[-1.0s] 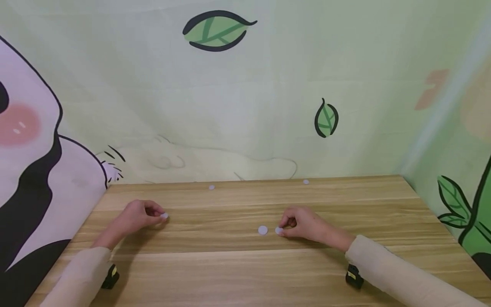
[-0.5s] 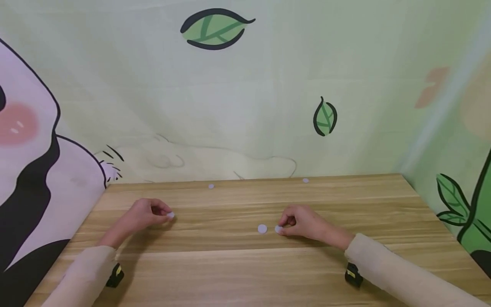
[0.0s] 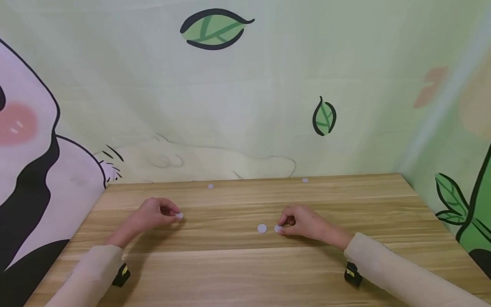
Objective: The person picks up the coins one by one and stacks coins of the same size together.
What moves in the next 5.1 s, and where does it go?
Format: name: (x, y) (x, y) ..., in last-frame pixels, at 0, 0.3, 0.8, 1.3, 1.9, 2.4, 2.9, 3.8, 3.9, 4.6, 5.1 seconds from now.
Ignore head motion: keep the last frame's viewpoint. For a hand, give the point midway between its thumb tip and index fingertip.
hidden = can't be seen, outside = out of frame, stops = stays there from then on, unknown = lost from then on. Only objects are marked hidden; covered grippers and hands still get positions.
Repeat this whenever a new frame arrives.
medium silver coin: (180, 216) (185, 216) (192, 219) (197, 219) (200, 217) (205, 215) (207, 213) (225, 214) (228, 215) (240, 215) (246, 214)
left hand: (183, 210) (188, 212) (194, 215) (198, 214) (201, 213) (205, 211) (208, 210) (224, 211) (226, 211) (237, 212) (243, 211)

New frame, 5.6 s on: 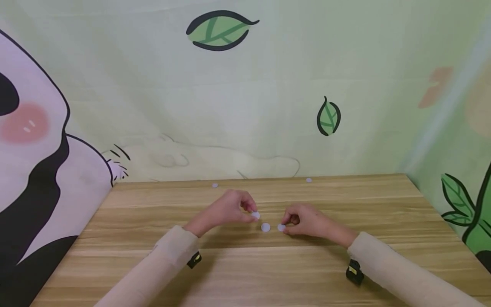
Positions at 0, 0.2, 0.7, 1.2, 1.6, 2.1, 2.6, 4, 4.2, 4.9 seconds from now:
medium silver coin: (256, 215) (258, 217) (268, 221) (275, 224) (278, 226) (280, 226) stops
left hand: (253, 212) (254, 213) (264, 217) (271, 221) (273, 222) stops

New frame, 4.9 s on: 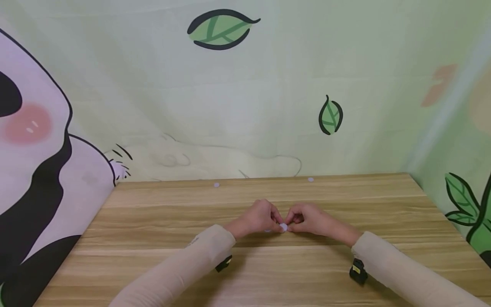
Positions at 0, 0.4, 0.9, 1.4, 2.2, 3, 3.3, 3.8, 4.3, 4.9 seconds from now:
right hand: (281, 221) (281, 221) (284, 213) (298, 192) (309, 178) (308, 180) (306, 180) stops

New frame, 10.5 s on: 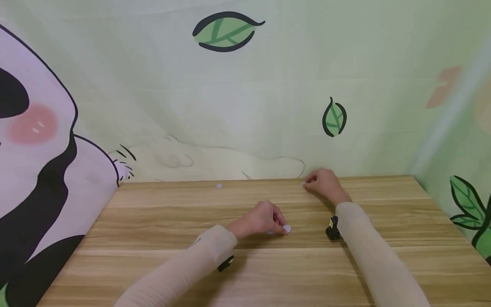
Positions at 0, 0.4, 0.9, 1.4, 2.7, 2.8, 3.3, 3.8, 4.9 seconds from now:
small silver coin: (305, 183) (306, 180) (309, 185) (309, 187) (305, 203) (304, 205) (305, 211) (304, 223) (302, 228)
right hand: (298, 182) (300, 179) (301, 183) (301, 185) (297, 200) (296, 201) (298, 208) (296, 218) (294, 223)

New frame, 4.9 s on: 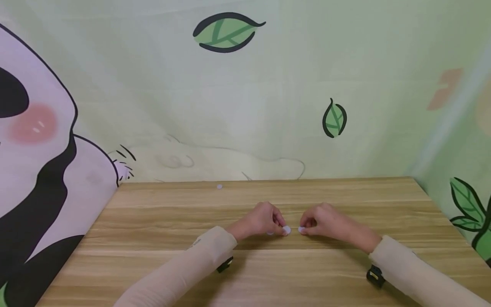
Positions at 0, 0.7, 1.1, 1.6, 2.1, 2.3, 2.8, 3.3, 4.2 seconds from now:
left hand: (280, 225) (280, 225) (280, 225) (280, 225) (274, 219) (267, 213) (249, 199) (227, 188) (214, 190)

